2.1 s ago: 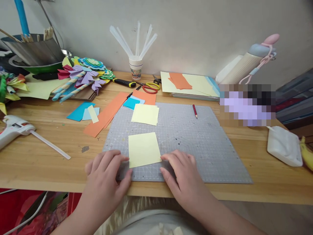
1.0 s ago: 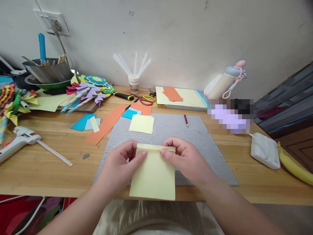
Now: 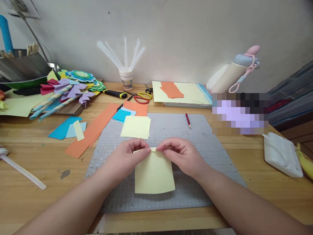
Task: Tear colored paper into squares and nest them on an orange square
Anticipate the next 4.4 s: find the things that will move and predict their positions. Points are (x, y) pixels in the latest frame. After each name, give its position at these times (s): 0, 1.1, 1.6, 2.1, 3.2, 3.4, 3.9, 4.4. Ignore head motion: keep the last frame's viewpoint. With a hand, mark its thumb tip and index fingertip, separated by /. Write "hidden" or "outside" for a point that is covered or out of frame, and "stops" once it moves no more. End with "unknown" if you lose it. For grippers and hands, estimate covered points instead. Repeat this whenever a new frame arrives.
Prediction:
pale yellow paper sheet: (154, 172) (154, 174) (155, 173) (162, 183) (151, 177) (148, 179) (147, 177) (144, 187)
left hand: (153, 148)/(149, 155) (153, 151)/(146, 157) (152, 150)/(145, 155) (156, 158)/(150, 165) (146, 149)/(140, 155) (148, 148)/(143, 154) (145, 145)/(140, 150) (151, 150)/(143, 154)
right hand: (163, 151)/(158, 149) (162, 147)/(167, 153) (166, 139)/(166, 142) (158, 157)/(163, 159) (162, 156)/(168, 158) (157, 163)/(164, 167) (165, 166)/(175, 170) (161, 171)/(171, 178)

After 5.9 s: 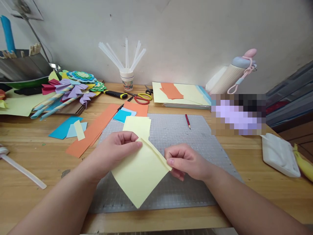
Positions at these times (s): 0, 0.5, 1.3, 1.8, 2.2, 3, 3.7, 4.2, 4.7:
pale yellow paper sheet: (141, 172) (159, 158) (163, 178) (154, 179) (153, 176) stops
left hand: (145, 142)/(138, 148) (146, 144)/(137, 151) (154, 154)/(152, 149) (132, 179)/(139, 162) (132, 173)/(137, 158) (132, 171)/(137, 155) (131, 172)/(135, 154) (129, 175)/(135, 162) (130, 175)/(135, 162)
right hand: (165, 161)/(177, 168) (178, 129)/(172, 139) (162, 158)/(165, 158) (158, 156)/(155, 156) (164, 153)/(161, 152) (167, 157)/(162, 152) (165, 159)/(165, 154) (166, 161)/(163, 156) (166, 166)/(167, 160)

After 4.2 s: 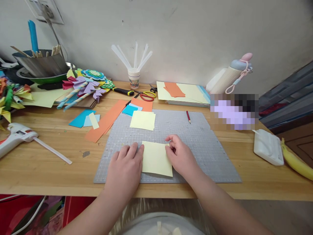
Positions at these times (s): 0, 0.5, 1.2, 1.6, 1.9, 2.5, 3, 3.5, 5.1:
pale yellow paper sheet: (156, 159) (157, 158) (157, 160) (158, 156) (158, 155) (158, 156) (159, 156) (159, 155) (148, 121)
narrow pale yellow paper strip: hidden hidden (142, 152) (143, 153) (143, 152) (143, 151) (143, 151) (143, 152) (138, 147)
left hand: (138, 156)/(143, 147) (139, 157)/(142, 147) (134, 164)/(142, 153) (135, 166)/(142, 154) (134, 168)/(143, 157) (132, 170)/(143, 156) (134, 173)/(142, 161) (137, 175)/(143, 164) (127, 143)/(127, 145)
right hand: (168, 147)/(166, 143) (169, 150)/(169, 146) (170, 154)/(169, 151) (171, 156)/(172, 154) (170, 155)/(171, 153) (171, 159)/(171, 158) (172, 159)/(172, 156) (172, 162)/(172, 160) (160, 124)/(157, 121)

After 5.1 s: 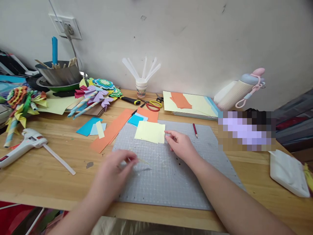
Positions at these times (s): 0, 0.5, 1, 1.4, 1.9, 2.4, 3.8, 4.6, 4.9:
pale yellow paper sheet: (154, 133) (153, 133) (154, 131) (153, 131) (157, 129) (165, 126) (175, 120) (149, 115) hidden
narrow pale yellow paper strip: (142, 161) (99, 127) stops
stack of pale yellow paper squares: (145, 131) (145, 131) (151, 131) (152, 131) (156, 130) (165, 126) (175, 120) (149, 115) (151, 118)
left hand: (132, 158)/(132, 159) (92, 125)/(90, 124) (139, 126)/(138, 123) (142, 125)/(141, 124) (153, 129)/(150, 131) (157, 128)/(157, 128) (143, 116)/(142, 114) (139, 120)/(138, 117) (143, 116)/(144, 111)
right hand: (167, 137)/(163, 133) (167, 139)/(164, 137) (174, 128)/(171, 127) (170, 130)/(166, 128) (172, 129)/(169, 126) (174, 128)/(171, 130) (180, 124)/(178, 128) (148, 115)/(150, 116) (157, 110)/(157, 111)

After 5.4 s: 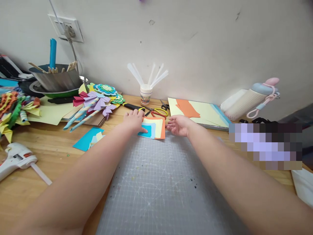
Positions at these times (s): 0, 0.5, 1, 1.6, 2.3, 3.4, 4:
stack of pale yellow paper squares: (157, 127) (156, 123) (184, 132) (182, 140) (180, 129) (176, 137) (184, 127)
stack of blue and light blue paper squares: (147, 131) (147, 130) (171, 141) (172, 146) (173, 142) (183, 147) (178, 140)
orange paper square: (163, 128) (159, 121) (192, 127) (189, 134) (185, 122) (176, 134) (189, 118)
left hand: (144, 122)/(142, 116) (146, 130)/(141, 114) (168, 140)/(163, 133) (170, 145)/(165, 135) (166, 140)/(164, 139) (164, 140)/(162, 136) (167, 138)/(164, 141)
right hand: (168, 119)/(166, 120) (151, 129)/(153, 129) (178, 144)/(176, 140) (189, 143)/(183, 142) (194, 143)/(187, 140) (184, 147)/(188, 152) (191, 141)/(189, 138)

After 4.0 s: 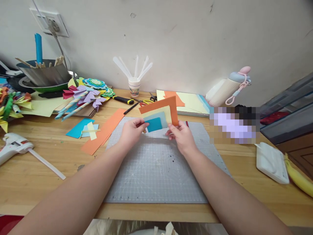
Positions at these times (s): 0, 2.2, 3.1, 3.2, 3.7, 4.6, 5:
stack of pale yellow paper squares: (163, 113) (159, 120) (162, 120) stops
orange paper square: (164, 104) (161, 114) (167, 116) stops
right hand: (168, 124)/(168, 123) (158, 136)/(156, 129) (167, 129)/(171, 118) (169, 130)/(171, 119) (176, 125)/(175, 120) (162, 131)/(162, 131) (159, 132)/(158, 131)

